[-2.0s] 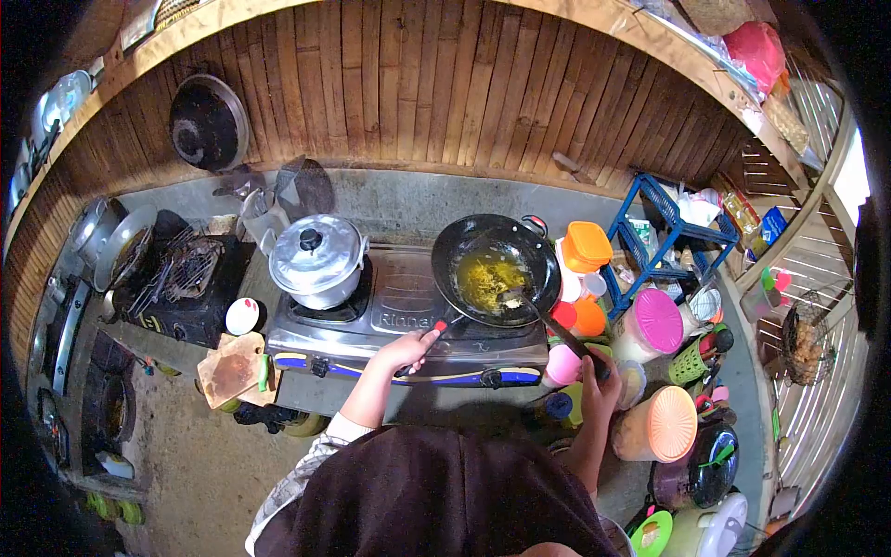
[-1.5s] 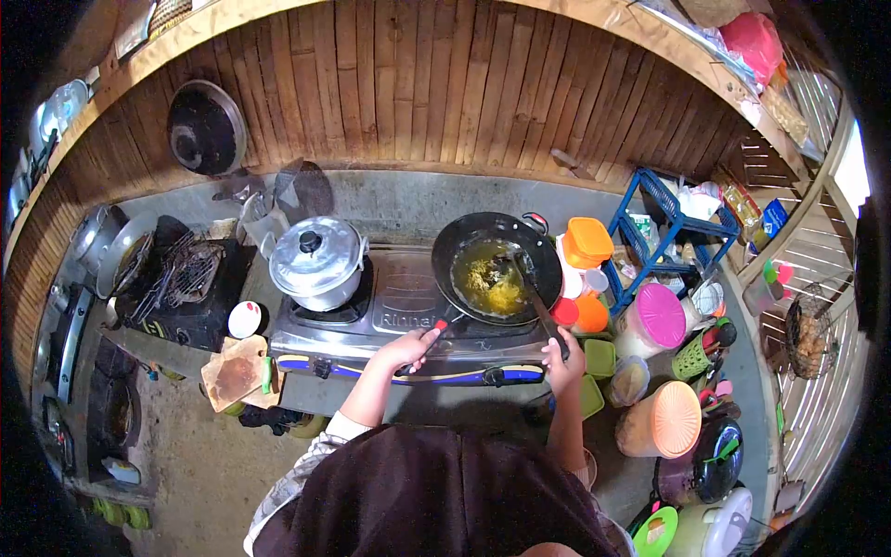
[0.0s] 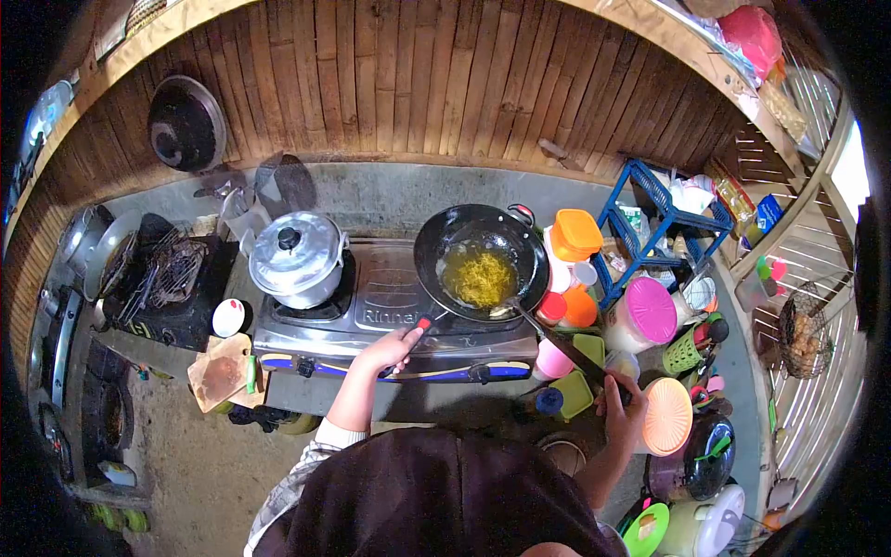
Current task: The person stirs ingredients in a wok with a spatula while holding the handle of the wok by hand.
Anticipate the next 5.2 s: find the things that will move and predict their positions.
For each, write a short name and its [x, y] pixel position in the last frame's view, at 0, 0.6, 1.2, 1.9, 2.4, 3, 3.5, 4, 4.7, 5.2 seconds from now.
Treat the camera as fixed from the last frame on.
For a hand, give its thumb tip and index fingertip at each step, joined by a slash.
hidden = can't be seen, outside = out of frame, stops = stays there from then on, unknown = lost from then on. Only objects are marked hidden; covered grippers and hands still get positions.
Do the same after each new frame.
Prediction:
metal spatula with dark wooden handle: [562, 345] [529, 324] [523, 301] [562, 343] [566, 349] [545, 341] [500, 303] [522, 313] [559, 351] [565, 351]
right hand: [608, 377]/[606, 372] [550, 356]/[554, 341] [542, 334]/[543, 324] [602, 379]/[605, 365] [611, 390]/[612, 378] [581, 376]/[582, 364] [525, 335]/[532, 322] [548, 346]/[553, 335] [599, 388]/[600, 377] [607, 390]/[608, 379]

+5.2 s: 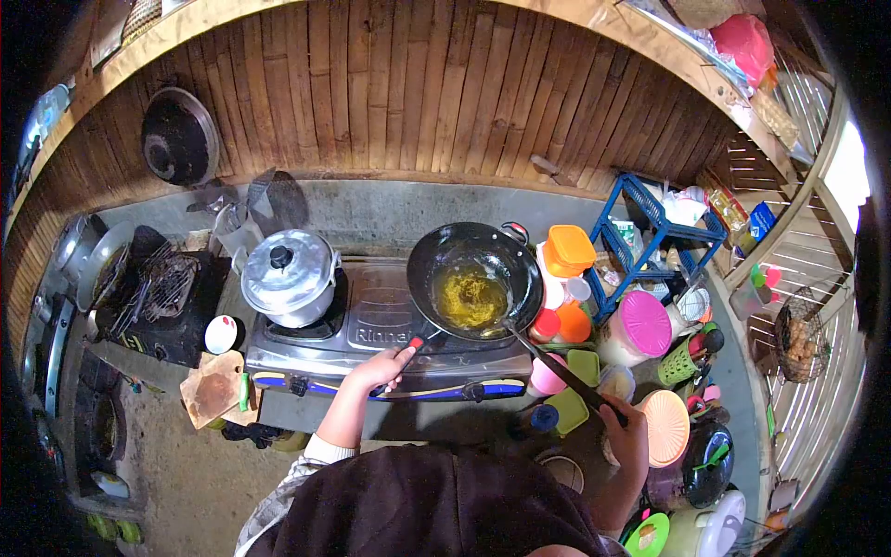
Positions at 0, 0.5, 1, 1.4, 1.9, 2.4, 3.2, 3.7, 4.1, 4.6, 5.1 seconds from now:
metal spatula with dark wooden handle: [560, 369] [548, 365] [500, 334] [507, 325] [537, 365] [555, 377] [539, 370] [499, 336] [515, 330] [550, 367] [558, 374]
right hand: [602, 407]/[603, 395] [588, 398]/[591, 389] [530, 366]/[534, 350] [533, 359]/[537, 346] [575, 399]/[578, 385] [592, 412]/[594, 400] [573, 402]/[577, 390] [524, 367]/[528, 351] [536, 359]/[540, 347] [585, 401]/[589, 385] [601, 409]/[602, 395]

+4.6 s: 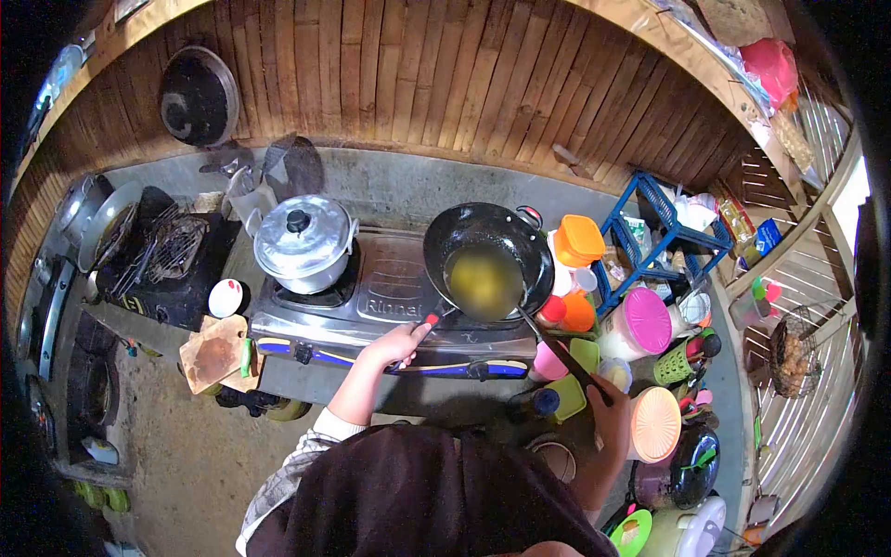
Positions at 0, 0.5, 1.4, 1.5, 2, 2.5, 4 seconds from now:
metal spatula with dark wooden handle: [560, 351] [567, 358] [546, 348] [540, 345] [512, 307] [523, 314] [572, 358]
right hand: [591, 386]/[595, 372] [605, 395]/[607, 382] [577, 384]/[581, 371] [568, 379]/[574, 364] [532, 339]/[539, 326] [550, 347]/[553, 332] [608, 395]/[611, 382]

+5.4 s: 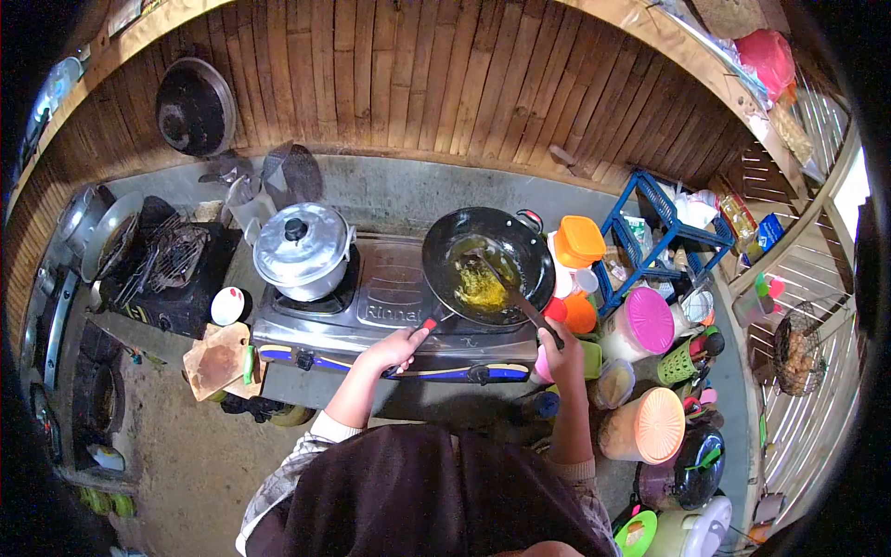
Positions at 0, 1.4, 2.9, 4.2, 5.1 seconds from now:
metal spatula with dark wooden handle: [519, 299] [574, 361] [551, 354] [529, 326] [565, 364]
right hand: [542, 328]/[547, 316] [611, 397]/[617, 382] [585, 392]/[591, 378] [553, 363]/[558, 349] [601, 400]/[606, 391]

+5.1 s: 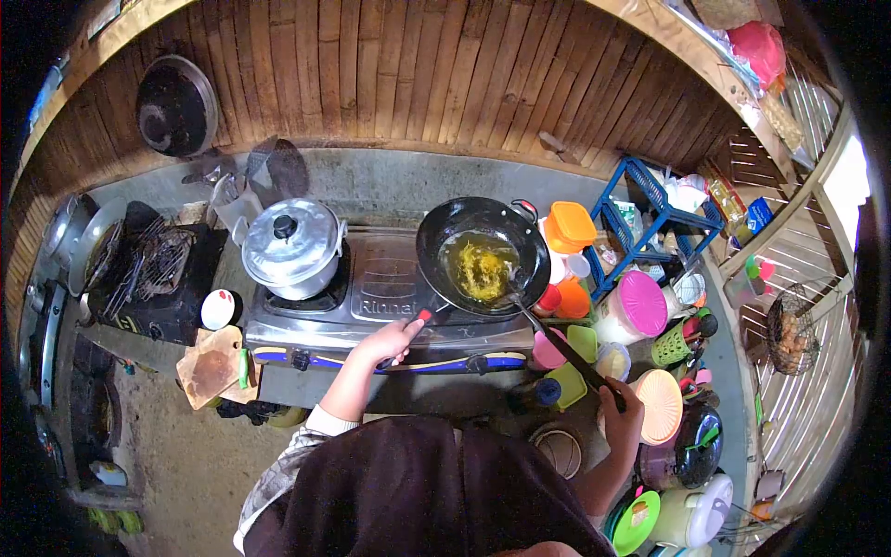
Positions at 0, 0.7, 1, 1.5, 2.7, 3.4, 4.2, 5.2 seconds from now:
metal spatula with dark wooden handle: [567, 351] [554, 346] [535, 331] [525, 305] [573, 345] [567, 343] [557, 341] [505, 285]
right hand: [604, 385]/[608, 376] [593, 383]/[597, 375] [576, 369]/[577, 362] [556, 338]/[557, 327] [618, 386]/[619, 381] [610, 384]/[611, 378] [595, 374]/[595, 370] [513, 318]/[519, 294]

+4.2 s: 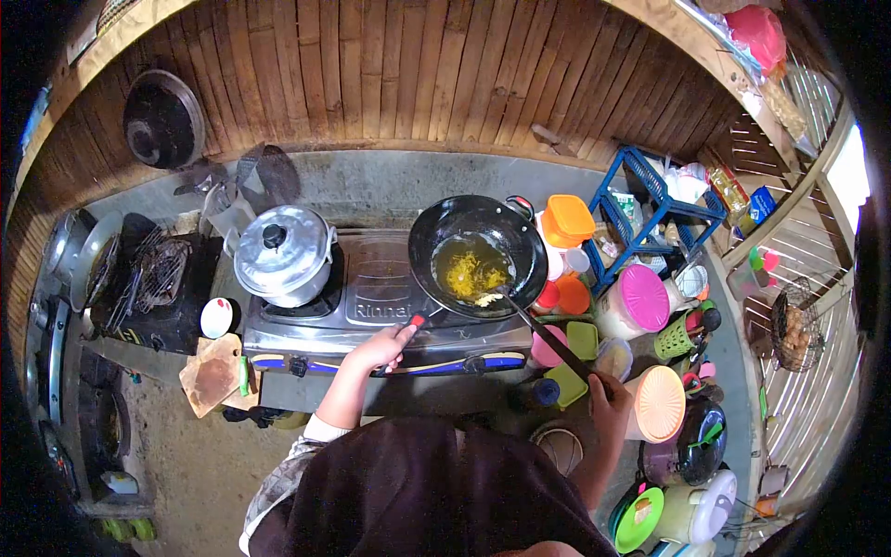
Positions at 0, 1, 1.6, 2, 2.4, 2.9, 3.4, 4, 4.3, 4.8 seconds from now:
metal spatula with dark wooden handle: [553, 343] [499, 286] [523, 320] [554, 336] [562, 337] [536, 323] [500, 287] [512, 304] [531, 331] [542, 325]
right hand: [592, 376]/[593, 372] [508, 320]/[513, 295] [558, 355]/[555, 332] [592, 373]/[590, 350] [607, 374]/[602, 350] [573, 358]/[571, 337] [521, 317]/[520, 297] [537, 340]/[537, 317] [559, 365]/[559, 345] [573, 356]/[573, 337]

